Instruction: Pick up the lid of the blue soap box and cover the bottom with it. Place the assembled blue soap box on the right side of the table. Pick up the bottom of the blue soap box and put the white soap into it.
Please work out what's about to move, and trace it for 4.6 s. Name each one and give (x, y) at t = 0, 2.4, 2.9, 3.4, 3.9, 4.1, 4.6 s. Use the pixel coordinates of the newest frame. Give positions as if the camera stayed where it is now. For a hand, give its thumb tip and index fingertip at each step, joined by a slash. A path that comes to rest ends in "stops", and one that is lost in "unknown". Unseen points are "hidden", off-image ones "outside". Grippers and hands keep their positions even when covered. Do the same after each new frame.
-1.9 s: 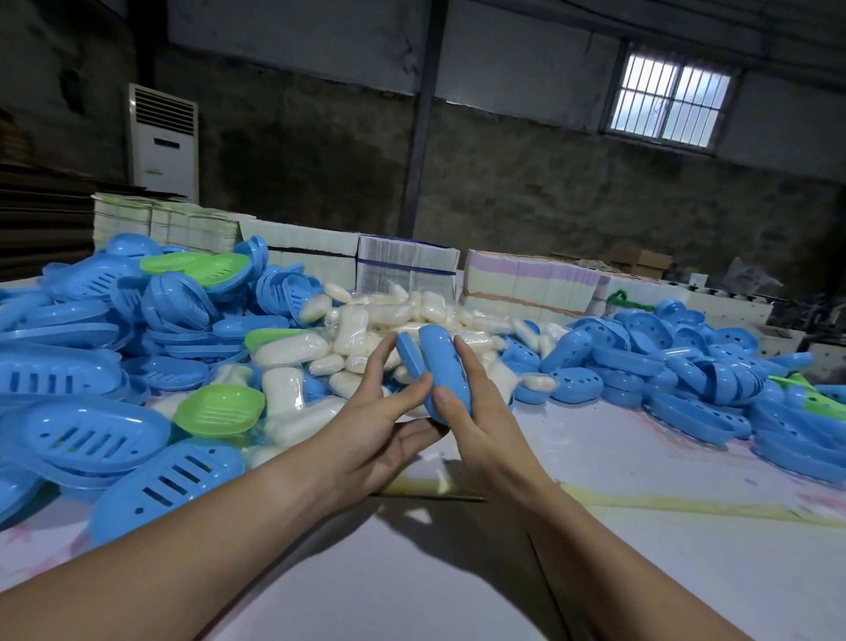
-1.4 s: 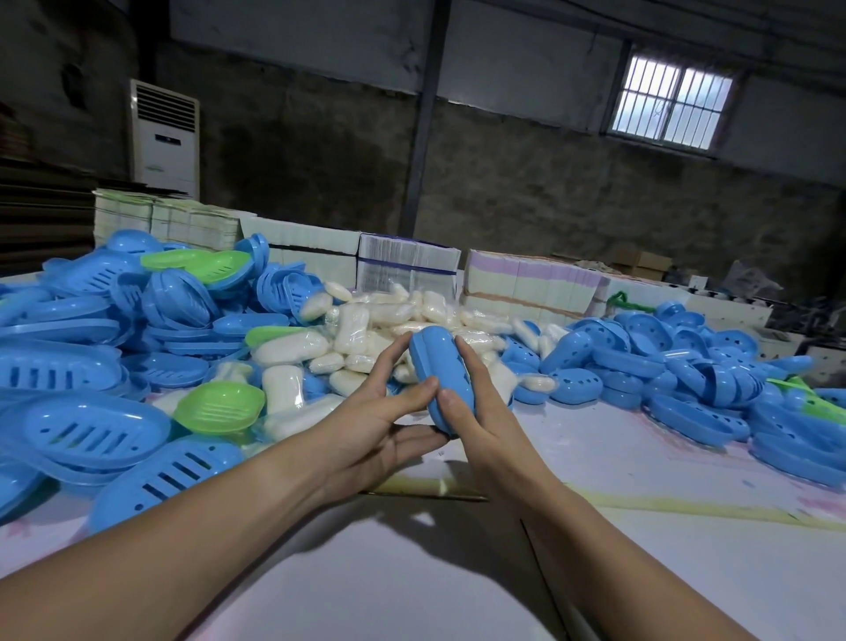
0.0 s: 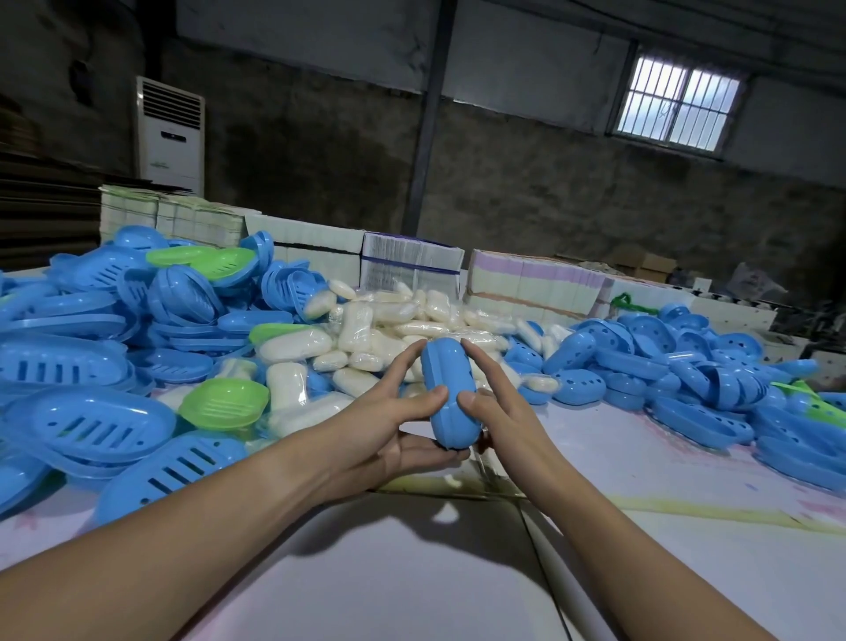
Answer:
blue slotted soap box bottom: (438, 393) outside outside hidden hidden hidden hidden
blue perforated soap box lid: (457, 389) outside outside hidden hidden hidden hidden
right hand: (457, 392)/(457, 336) outside outside (537, 334)/(531, 324) (438, 399)/(430, 381) (427, 400)/(417, 383) (396, 423)/(382, 400)

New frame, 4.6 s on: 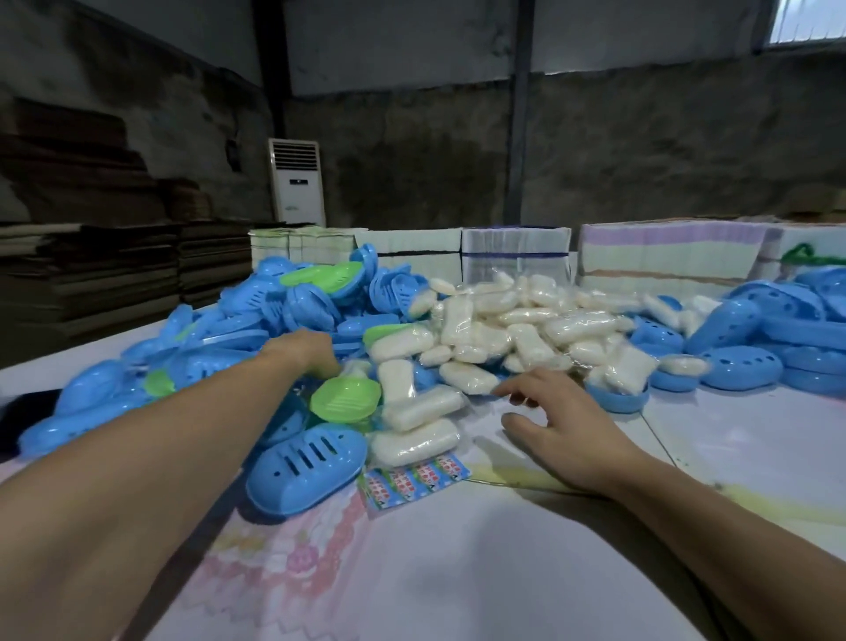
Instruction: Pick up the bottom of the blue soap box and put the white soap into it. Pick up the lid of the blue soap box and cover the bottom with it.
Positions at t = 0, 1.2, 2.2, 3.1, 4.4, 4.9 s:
blue slotted soap box bottom: hidden (493, 343) (506, 381) (483, 392) (523, 410) (512, 407)
wrapped white soap bar: (629, 369) hidden (614, 341) (483, 367) (531, 400) (521, 398)
blue perforated soap box lid: (723, 326) (723, 326) (723, 326) (723, 326) (715, 333) (594, 311)
left hand: (332, 371)/(315, 370) (480, 357)/(476, 341) (498, 384)/(510, 364) (471, 345)/(484, 337) (550, 404)/(530, 337) (534, 401)/(521, 344)
right hand: (503, 414)/(487, 390) (586, 369)/(585, 347) (643, 340)/(633, 325) (506, 385)/(485, 355) (716, 344)/(733, 324) (633, 289)/(629, 344)

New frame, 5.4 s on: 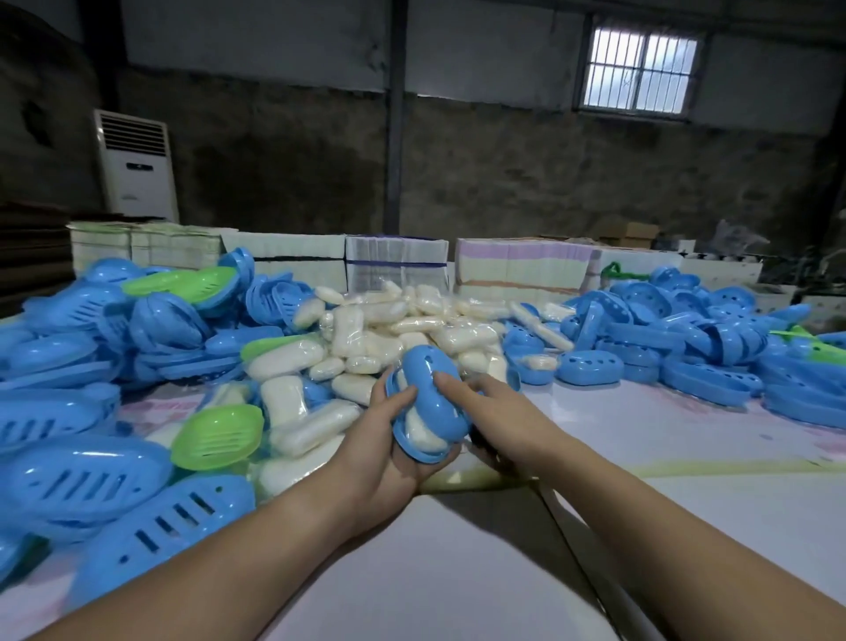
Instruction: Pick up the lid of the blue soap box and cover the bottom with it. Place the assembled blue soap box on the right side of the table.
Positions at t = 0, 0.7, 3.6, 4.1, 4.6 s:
right hand: (433, 373)/(444, 404) (433, 380)/(437, 359) unknown

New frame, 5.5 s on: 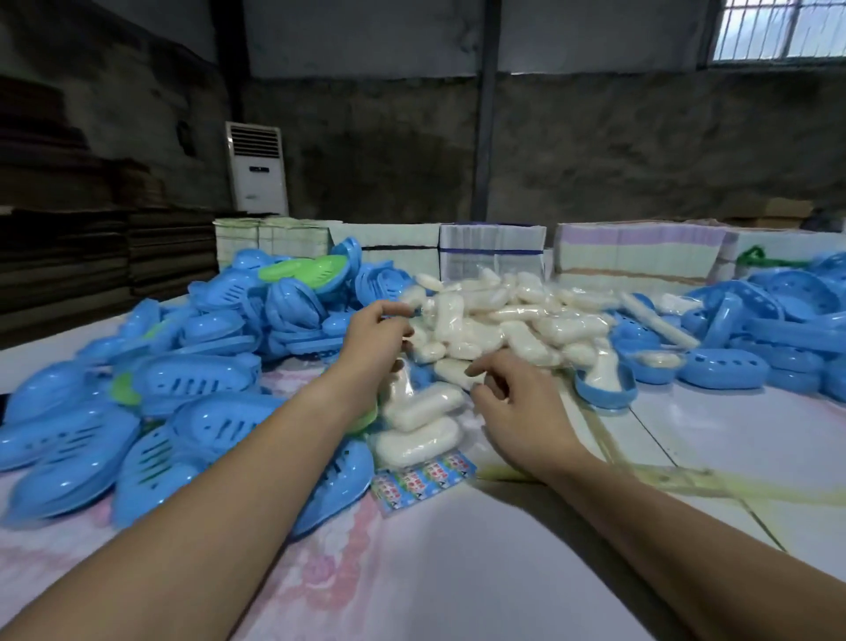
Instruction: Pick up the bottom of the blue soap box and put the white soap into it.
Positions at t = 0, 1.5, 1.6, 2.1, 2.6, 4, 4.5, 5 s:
blue slotted soap box bottom: hidden (460, 367) (473, 376) (512, 398) (519, 400) (513, 395) (517, 396) (512, 400)
wrapped white soap bar: (575, 328) hidden hidden (576, 329) (537, 389) (514, 387) stops
blue perforated soap box lid: (789, 336) (789, 336) (789, 336) (789, 336) (789, 336) hidden (837, 344) (557, 364)
left hand: (401, 326)/(415, 310) (459, 342)/(485, 357) (446, 331)/(500, 363) (493, 343)/(551, 392) (511, 338)/(556, 372) (487, 347)/(545, 369) (489, 345)/(545, 367) (485, 346)/(539, 365)
right hand: (478, 393)/(464, 380) (569, 362)/(567, 316) (571, 365)/(555, 308) (568, 332)/(572, 301) (538, 366)/(539, 348) (744, 341)/(753, 288) (778, 357)/(775, 354) (576, 328)/(588, 345)

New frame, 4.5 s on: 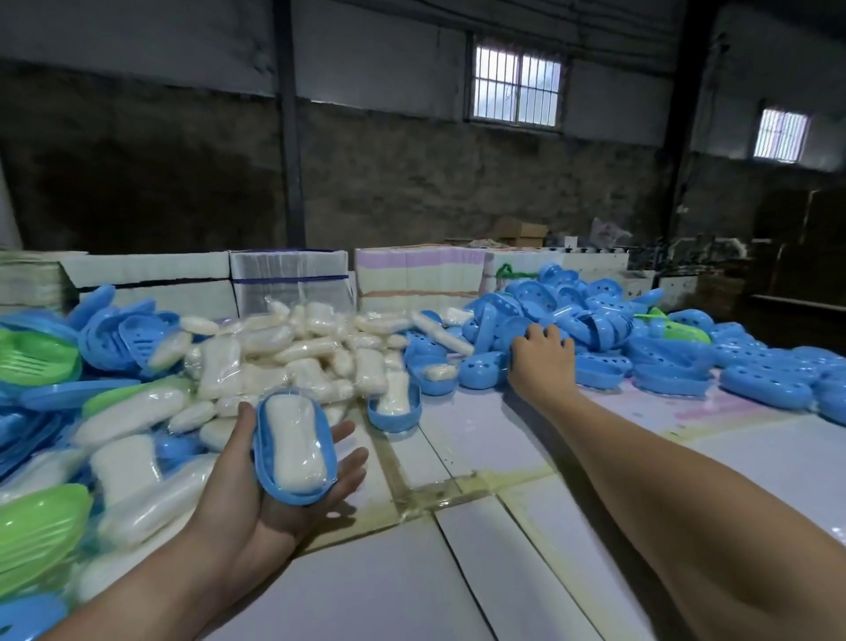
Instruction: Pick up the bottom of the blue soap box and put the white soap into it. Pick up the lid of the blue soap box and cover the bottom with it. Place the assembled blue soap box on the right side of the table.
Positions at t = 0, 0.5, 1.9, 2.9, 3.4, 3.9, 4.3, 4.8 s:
blue slotted soap box bottom: (295, 449) (289, 456) (287, 479) (278, 439) (543, 391) hidden hidden hidden
blue perforated soap box lid: (555, 337) (329, 409) (280, 452) (287, 430) (550, 381) hidden hidden hidden
left hand: (254, 398)/(325, 409) (248, 401)/(319, 408) (256, 397)/(320, 416) (238, 385)/(319, 389) (265, 401)/(325, 406) unknown
right hand: (522, 354)/(521, 352) (346, 364)/(355, 381) (265, 432)/(285, 376) (269, 447)/(288, 360) (541, 410)/(558, 361) unknown

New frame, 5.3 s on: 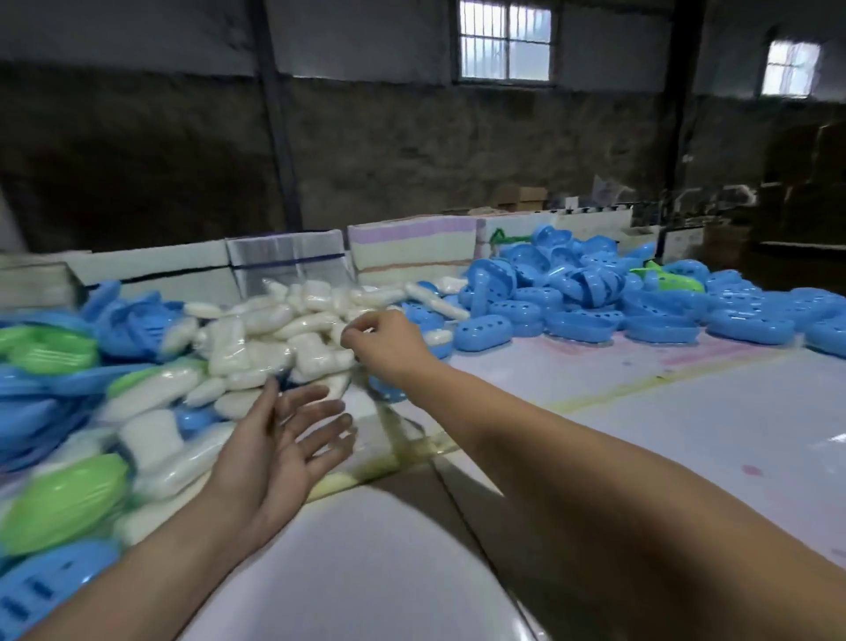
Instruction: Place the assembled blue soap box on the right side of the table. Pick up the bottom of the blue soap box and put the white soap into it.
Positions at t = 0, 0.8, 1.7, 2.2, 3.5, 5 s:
blue slotted soap box bottom: hidden hidden hidden (133, 360) (230, 362) (234, 410)
wrapped white soap bar: (312, 355) (312, 355) (312, 355) (312, 355) (305, 344) (229, 392)

